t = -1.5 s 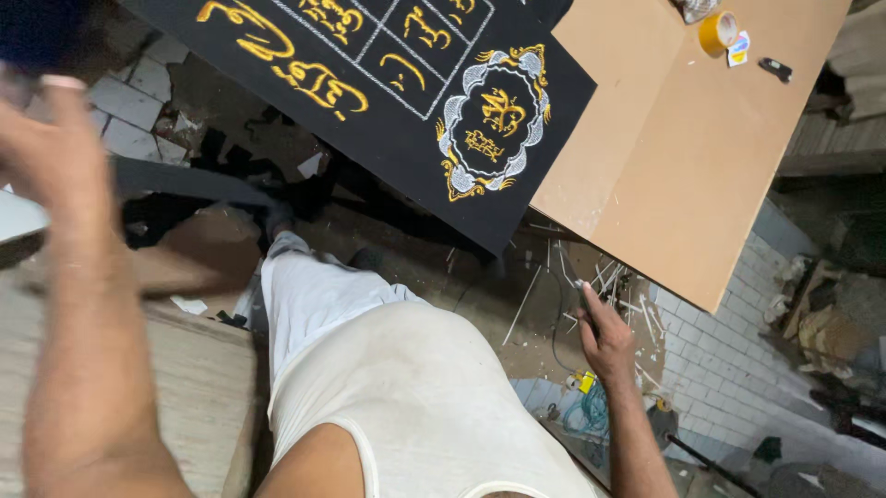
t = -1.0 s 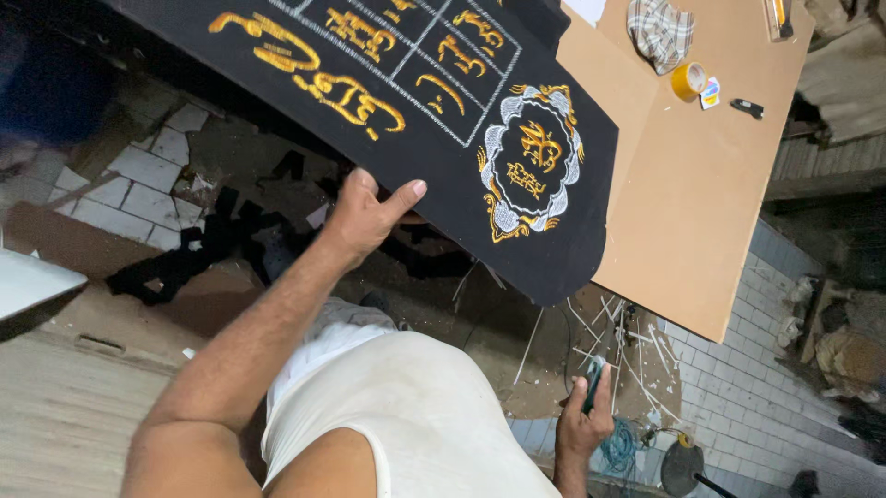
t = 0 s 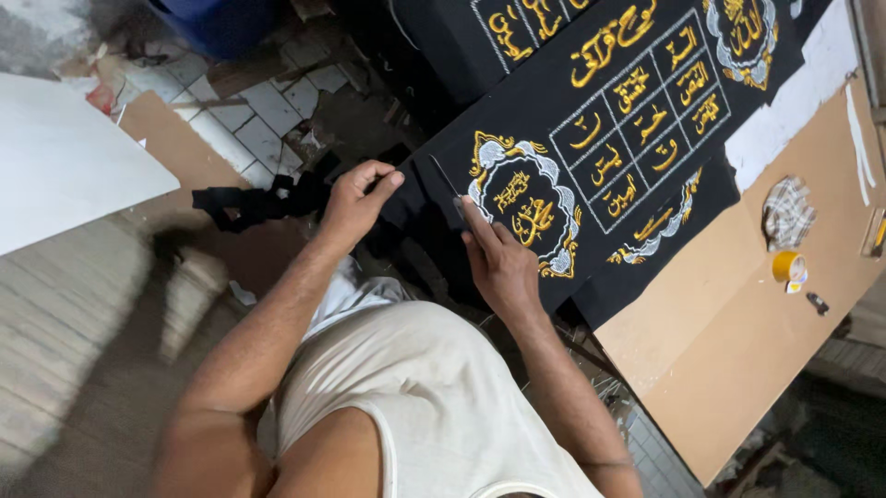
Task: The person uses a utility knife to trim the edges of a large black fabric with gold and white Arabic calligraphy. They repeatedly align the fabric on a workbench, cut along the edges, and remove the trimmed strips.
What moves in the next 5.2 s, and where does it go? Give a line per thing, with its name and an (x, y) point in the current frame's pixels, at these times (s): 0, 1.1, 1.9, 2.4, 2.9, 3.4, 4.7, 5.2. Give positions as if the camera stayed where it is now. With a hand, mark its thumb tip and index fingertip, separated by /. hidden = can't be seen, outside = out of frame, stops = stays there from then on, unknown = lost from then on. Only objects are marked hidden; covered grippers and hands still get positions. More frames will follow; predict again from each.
teal utility knife: (454, 194) (478, 277) (631, 396) (630, 383) (619, 339) (631, 290) (627, 297) (629, 300)
black calligraphy fabric panel: (637, 131) (636, 122) (623, 93) outside outside stops
black calligraphy fabric panel: (658, 232) (658, 232) (658, 232) (658, 232) (509, 89) (496, 86) (541, 89) (525, 87)
left hand: (401, 175)/(397, 176) (379, 184)/(377, 184) (541, 223)/(531, 211) outside outside outside unknown
right hand: (469, 238)/(468, 202) (507, 309)/(487, 279) (615, 415)/(642, 397) (611, 391)/(643, 383) (604, 339)/(616, 347) (614, 294)/(628, 303) (612, 306)/(619, 305) (615, 307)/(620, 309)

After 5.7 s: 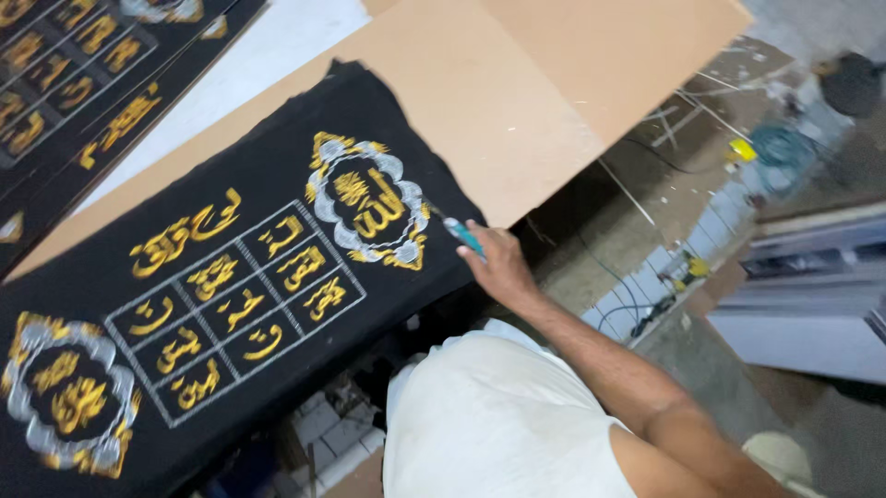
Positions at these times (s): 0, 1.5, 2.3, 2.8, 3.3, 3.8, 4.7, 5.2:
teal utility knife: (461, 234) (393, 99) (88, 464) hidden hidden hidden hidden hidden
black calligraphy fabric panel: (233, 311) (231, 224) (207, 259) (194, 267) (181, 278) (177, 279) (168, 310) (218, 273)
left hand: (61, 472)/(43, 477) (24, 464)/(48, 452) (103, 456)/(110, 452) (100, 462)/(104, 463) (117, 487)/(125, 484) (118, 491)/(129, 485) outside unknown
right hand: (461, 249)/(469, 222) (385, 123)/(400, 115) (135, 433)/(83, 457) (113, 445)/(82, 464) (171, 399)/(138, 419) (145, 418)/(120, 432) (195, 380)/(169, 395) (425, 206)/(392, 221)

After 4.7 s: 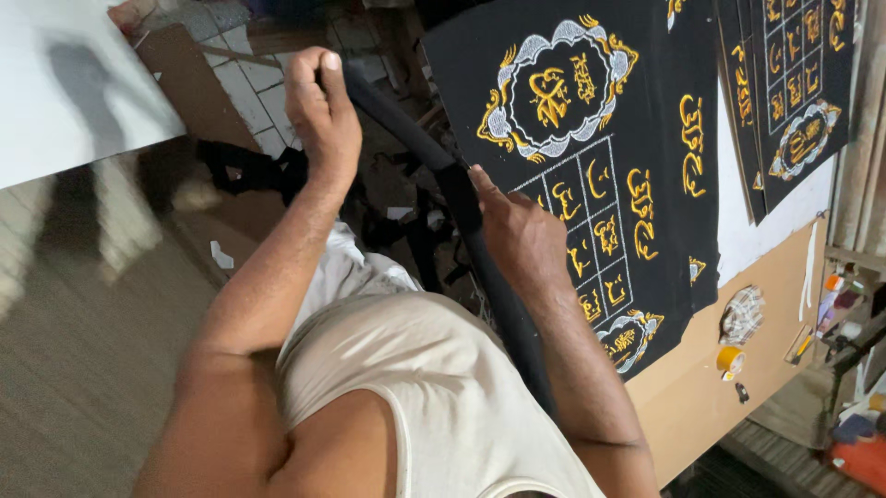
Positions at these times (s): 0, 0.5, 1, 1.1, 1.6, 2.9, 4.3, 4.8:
teal utility knife: hidden hidden (563, 475) (550, 482) outside (472, 218) (498, 410) (546, 458)
black calligraphy fabric panel: (581, 235) (584, 268) (585, 294) (585, 294) (688, 324) (662, 235) (657, 258) (627, 264)
black fabric strip: (454, 187) (568, 408) outside outside hidden hidden hidden hidden
right hand: (487, 206)/(476, 170) (552, 406)/(549, 378) (553, 496)/(568, 478) (541, 493)/(559, 478) outside (475, 264)/(482, 232) (498, 449)/(507, 423) (530, 461)/(561, 457)

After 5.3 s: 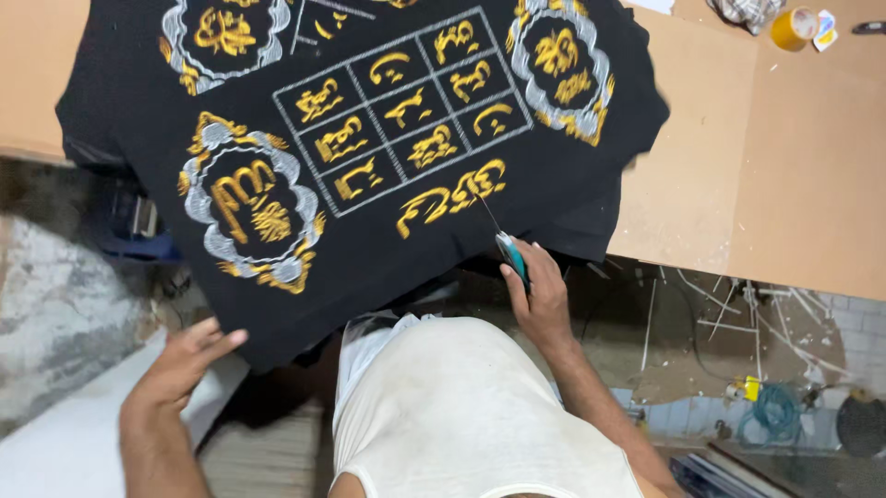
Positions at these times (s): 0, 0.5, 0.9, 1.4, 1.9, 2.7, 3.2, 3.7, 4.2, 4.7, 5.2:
teal utility knife: (508, 249) (545, 194) (369, 153) (164, 178) (215, 192) (286, 210) (541, 280) (716, 328) (717, 383) (704, 313) (385, 233)
black calligraphy fabric panel: (401, 113) (433, 126) (467, 127) (452, 115) (463, 113) (471, 114) (475, 133) (479, 147) (519, 146) (482, 84) (494, 34)
black fabric strip: hidden hidden hidden hidden hidden (344, 215) (350, 274) (355, 327) hidden hidden hidden
left hand: (240, 335)/(242, 318) (151, 188)/(154, 179) (194, 184)/(200, 186) (181, 179)/(188, 180) (169, 178)/(173, 183) (127, 225)/(129, 233) unknown
right hand: (507, 267)/(516, 244) (534, 205)/(551, 196) (367, 171)/(370, 135) (223, 198)/(174, 177) (196, 186)/(163, 172) (330, 221)/(293, 207) (592, 295)/(556, 276) (731, 356)/(719, 325) (710, 397)/(720, 373) (693, 323)/(714, 298) (420, 255)/(395, 229)

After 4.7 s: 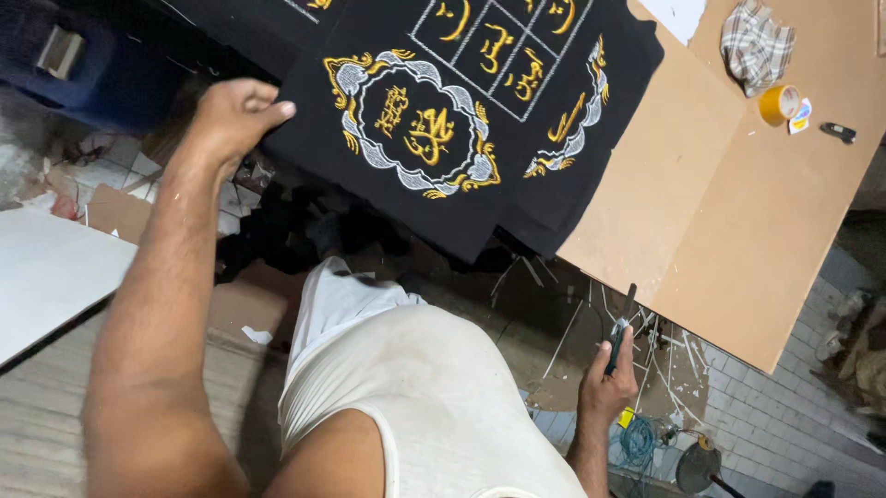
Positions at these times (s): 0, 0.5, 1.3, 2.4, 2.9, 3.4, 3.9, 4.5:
teal utility knife: (619, 336) (342, 155) hidden (553, 308) (557, 384) (505, 358) (584, 226) (577, 201)
black calligraphy fabric panel: (491, 48) outside outside (485, 44) outside outside stops
black calligraphy fabric panel: (574, 131) (574, 131) (574, 131) (574, 131) (574, 131) (574, 131) outside outside
left hand: (299, 109)/(295, 97) (266, 142)/(271, 140) (248, 139)/(248, 141) (407, 177)/(406, 174) outside outside outside outside
right hand: (606, 343)/(632, 325) (373, 192)/(354, 154) (289, 166)/(254, 134) (553, 336)/(563, 310) (547, 382)/(567, 374) (493, 355)/(519, 361) (564, 231)/(579, 238) (560, 206)/(573, 211)

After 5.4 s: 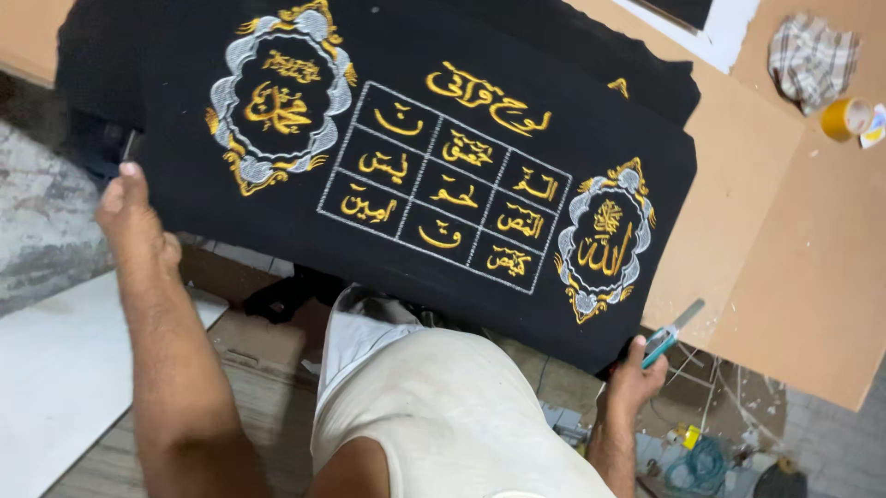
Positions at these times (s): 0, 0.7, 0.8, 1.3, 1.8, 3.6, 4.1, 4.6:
teal utility knife: (667, 336) (210, 158) (174, 162) (152, 167) hidden (692, 383) (661, 445) (657, 400)
black calligraphy fabric panel: (443, 187) (428, 173) (426, 171) (419, 165) (419, 159) (436, 179) (498, 178) (542, 101)
left hand: (125, 156)/(148, 164) (169, 156)/(178, 159) (167, 156)/(174, 158) (158, 160)/(162, 164) (150, 169)/(151, 169) (262, 287)/(222, 285) (549, 275)/(534, 239) (382, 200)/(376, 185)
right hand: (643, 340)/(642, 353) (256, 186)/(215, 148) (224, 183)/(179, 149) (215, 192)/(165, 168) (183, 175)/(159, 158) (692, 408)/(695, 382) (651, 449)/(673, 433) (648, 401)/(673, 384)

